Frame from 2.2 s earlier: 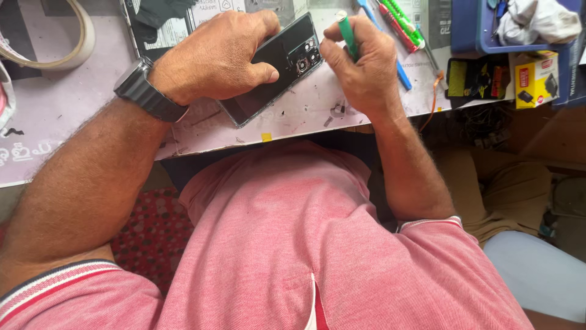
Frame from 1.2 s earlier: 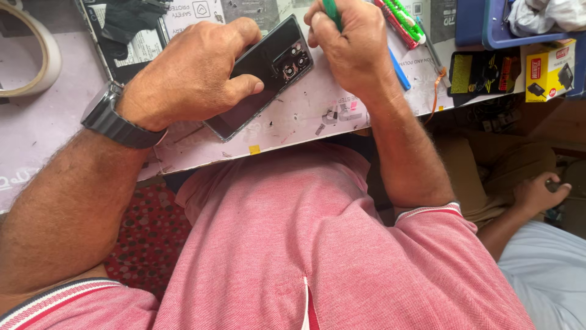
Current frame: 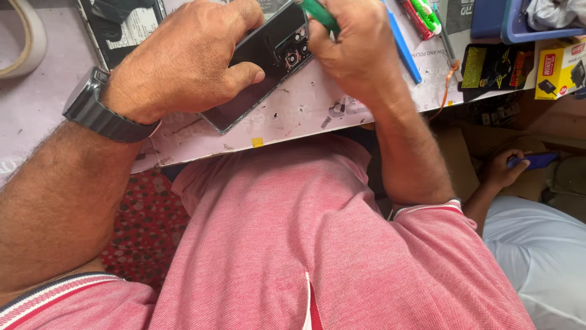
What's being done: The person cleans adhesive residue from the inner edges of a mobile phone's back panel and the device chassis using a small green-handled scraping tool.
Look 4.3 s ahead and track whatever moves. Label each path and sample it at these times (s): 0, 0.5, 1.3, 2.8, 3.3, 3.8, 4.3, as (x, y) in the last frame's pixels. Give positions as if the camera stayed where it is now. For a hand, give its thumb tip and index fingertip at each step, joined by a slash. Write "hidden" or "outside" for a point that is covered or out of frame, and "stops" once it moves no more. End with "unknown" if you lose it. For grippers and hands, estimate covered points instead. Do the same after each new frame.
green-handled screwdriver: (323, 18) (320, 20) (329, 34) (369, 12) (313, 25) (320, 22) (327, 20)
black smartphone: (257, 67) (268, 72) stops
left hand: (260, 76)/(252, 34) (265, 82)/(262, 39) (261, 83)/(265, 42) (263, 82)/(259, 45) stops
right hand: (313, 18)/(323, 26) (322, 25)/(331, 15) (323, 35)/(329, 41) (337, 19)/(343, 13) (312, 34)/(320, 19) (357, 2)/(364, 32) (321, 26)/(324, 26)

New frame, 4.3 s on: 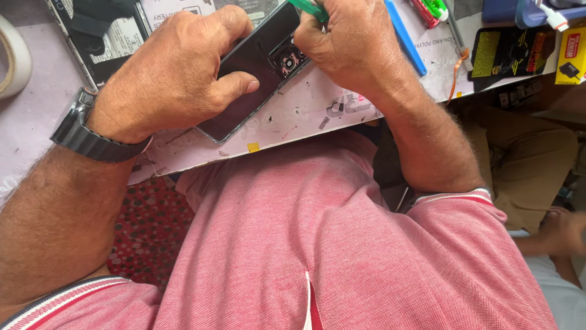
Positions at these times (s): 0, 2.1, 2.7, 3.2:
green-handled screwdriver: (315, 10) hidden (326, 13) (356, 13)

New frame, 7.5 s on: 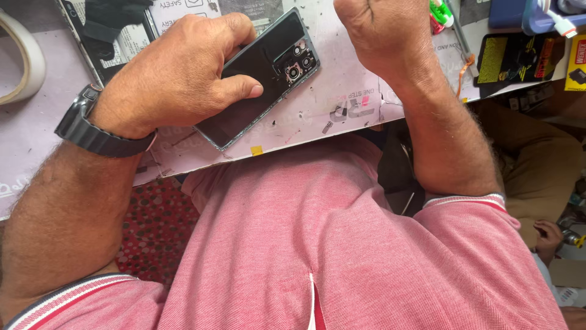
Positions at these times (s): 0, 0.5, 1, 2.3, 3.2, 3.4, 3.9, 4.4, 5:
left hand: (257, 92)/(251, 52) (257, 95)/(252, 52) (255, 89)/(251, 53) (253, 85)/(257, 43) (252, 88)/(261, 42) (251, 87)/(261, 39) (252, 86)/(259, 37) (251, 88)/(258, 36) (252, 89)/(262, 44)

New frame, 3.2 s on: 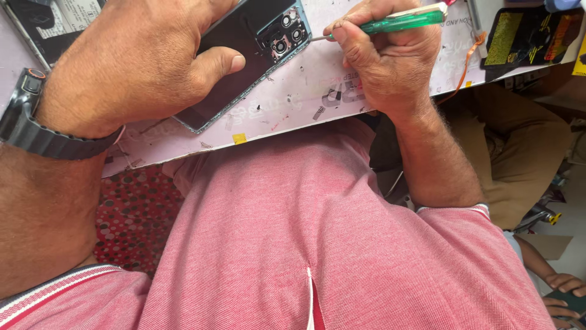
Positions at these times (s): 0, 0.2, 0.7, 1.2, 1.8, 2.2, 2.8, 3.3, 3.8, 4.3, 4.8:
right hand: (344, 28)/(348, 30) (341, 31)/(348, 31) (351, 19)/(352, 19) (349, 23)/(353, 18) (343, 33)/(352, 25) (346, 33)/(355, 22) (342, 37)/(352, 28) stops

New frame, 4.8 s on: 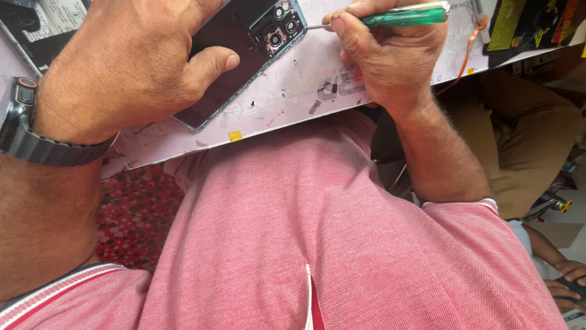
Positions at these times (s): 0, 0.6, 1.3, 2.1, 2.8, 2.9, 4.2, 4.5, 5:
green-handled screwdriver: (385, 19) (366, 30) (383, 26) (424, 8) (306, 38) (305, 39) (317, 46) (304, 57) (307, 61)
black smartphone: (238, 51) (237, 50) (237, 55) (235, 52) (232, 50) (232, 49) (226, 49) (229, 49) (226, 42)
left hand: (231, 65)/outside (233, 59)/(222, 8) (230, 64)/(225, 11) (228, 63)/(222, 5) (229, 56)/(204, 22) (229, 57)/(206, 21) (226, 58)/(212, 7) (228, 57)/(218, 1) (227, 55)/outside
right hand: (341, 20)/(347, 20) (325, 36)/(334, 30) (343, 16)/(347, 20) (378, 19)/(368, 12) (312, 36)/(318, 34) (314, 39)/(317, 34) (311, 32)/(302, 21) (320, 41)/(313, 34) (312, 55)/(317, 29)

